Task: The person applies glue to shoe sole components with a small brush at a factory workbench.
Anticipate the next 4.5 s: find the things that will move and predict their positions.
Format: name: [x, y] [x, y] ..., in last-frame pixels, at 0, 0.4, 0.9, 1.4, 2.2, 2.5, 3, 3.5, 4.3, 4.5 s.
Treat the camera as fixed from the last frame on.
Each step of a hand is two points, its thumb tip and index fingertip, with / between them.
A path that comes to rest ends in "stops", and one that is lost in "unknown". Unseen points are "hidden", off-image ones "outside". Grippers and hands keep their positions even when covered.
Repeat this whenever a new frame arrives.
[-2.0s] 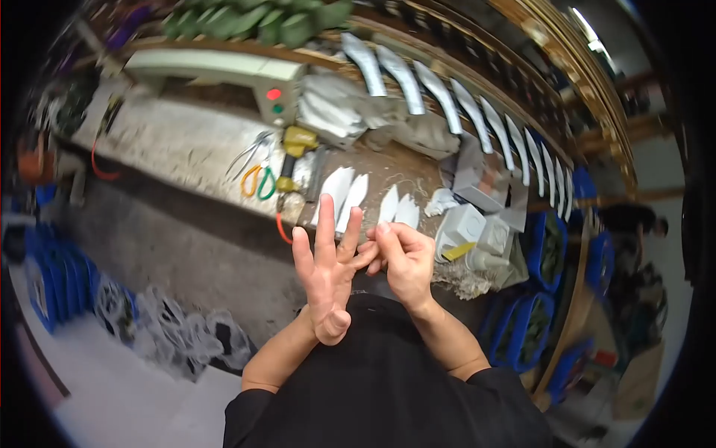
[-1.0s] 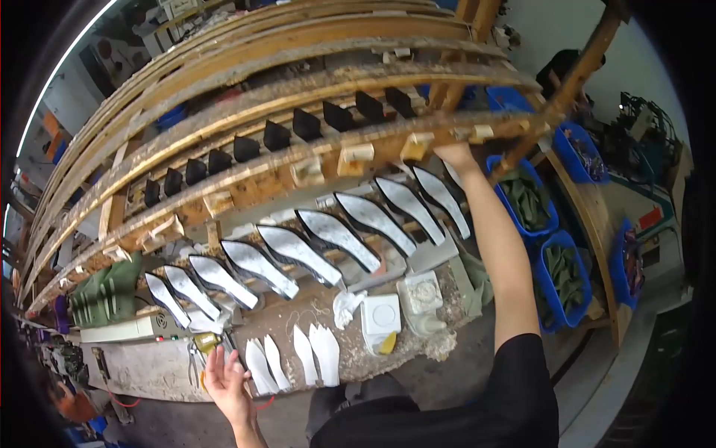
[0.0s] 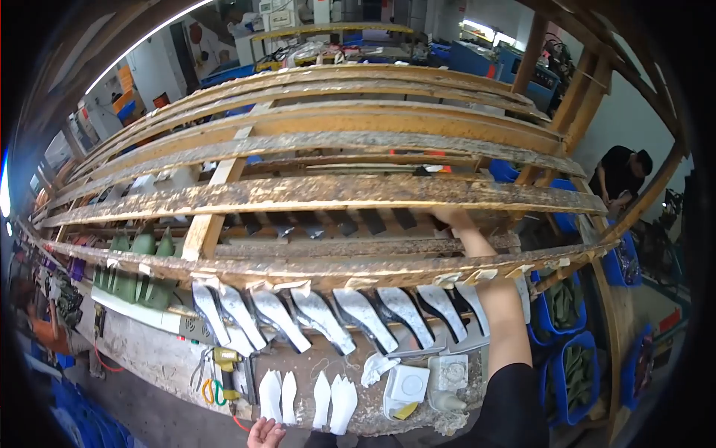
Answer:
stack of black shoe soles: [430, 190] [388, 186] hidden hidden [253, 215] [232, 209] [185, 219] [183, 387] outside outside
left hand: [277, 428]/[264, 417] [270, 440]/[261, 429] [237, 434]/[233, 424] [200, 421]/[201, 413] [197, 419]/[199, 412] [193, 417]/[195, 410] [186, 409]/[188, 402] [221, 429]/[226, 401] outside/[329, 442] outside/[335, 437]
right hand: [423, 208]/[430, 201] [389, 206]/[400, 187] [355, 178]/[372, 161] [349, 163]/[347, 158] [263, 154]/[263, 158] [235, 182]/[239, 184] [180, 226]/[196, 212] [218, 437]/[220, 395] outside/[344, 428] outside/[353, 426]

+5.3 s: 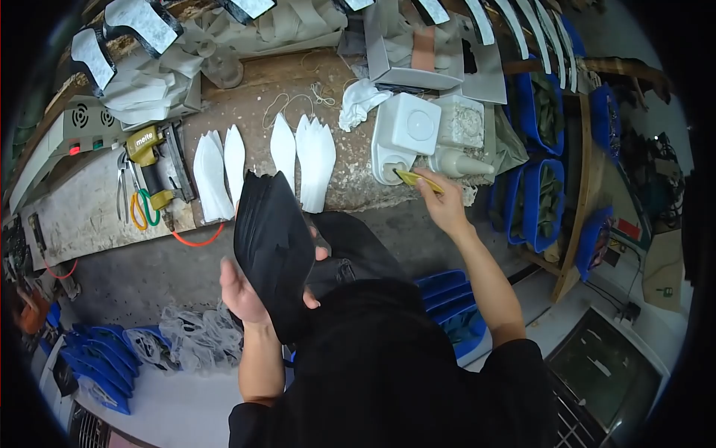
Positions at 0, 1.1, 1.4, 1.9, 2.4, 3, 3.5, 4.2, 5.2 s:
stack of black shoe soles: [274, 252] [272, 265] [282, 259] [285, 260] [341, 249] [147, 309] [130, 331] [122, 311] [107, 321]
yellow glue brush: [418, 180] [410, 178] [420, 183] [412, 181] [440, 280] [143, 386] [91, 305] [196, 377] [125, 374]
left hand: [236, 264]/[269, 208] [277, 289]/[276, 226] [277, 292]/[283, 229] [285, 293]/[282, 230] [335, 319]/[340, 210] [178, 385]/[139, 264] [166, 395]/[110, 293] [172, 392]/[109, 286] [98, 360]/[94, 242]
right hand: [420, 180]/[419, 173] [415, 175]/[409, 174] [423, 182]/[418, 175] [420, 175]/[413, 169] [465, 294]/[467, 280] [182, 378]/[121, 389] [78, 311]/[38, 251] [219, 336]/[182, 301] [173, 408]/[140, 413]

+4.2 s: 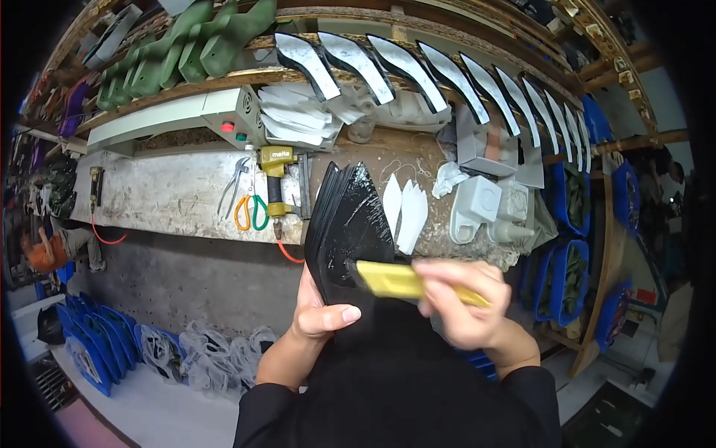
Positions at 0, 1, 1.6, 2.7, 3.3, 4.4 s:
stack of black shoe soles: [349, 244] [341, 244] [337, 215] [327, 228] [297, 210] [340, 204]
yellow glue brush: [414, 283] [360, 276] [386, 297] [373, 252] [395, 192] [401, 186]
white pointed insole pad: [412, 215] [412, 215] [412, 215] [412, 215] [412, 215] [374, 221]
left hand: [349, 323]/[343, 226] [310, 272]/[331, 197] [298, 199]/[340, 167] [291, 208]/[331, 185] [276, 203]/[302, 184] [322, 210]/[342, 182]
right hand: [464, 236]/[458, 216] [385, 310]/[362, 308] [419, 297]/[408, 289] [394, 258]/[383, 253] [396, 191]/[391, 184] [407, 185]/[400, 173]

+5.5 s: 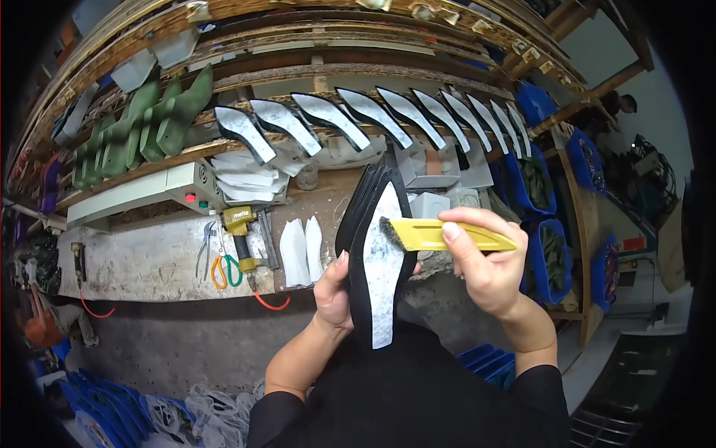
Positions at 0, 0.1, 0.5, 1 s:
stack of black shoe soles: [369, 246] [384, 244] [459, 223] [492, 219]
yellow glue brush: [445, 235] [458, 234] [521, 221] [567, 204]
white pointed insole pad: [383, 263] [390, 262] [441, 244] [467, 240]
left hand: [337, 258]/[379, 223] [362, 255]/[397, 222] [451, 231]/[458, 203] [486, 234]/[489, 196]
right hand: [449, 228]/[440, 216] [461, 231]/[455, 219] [521, 221]/[518, 209] [576, 205]/[573, 190]

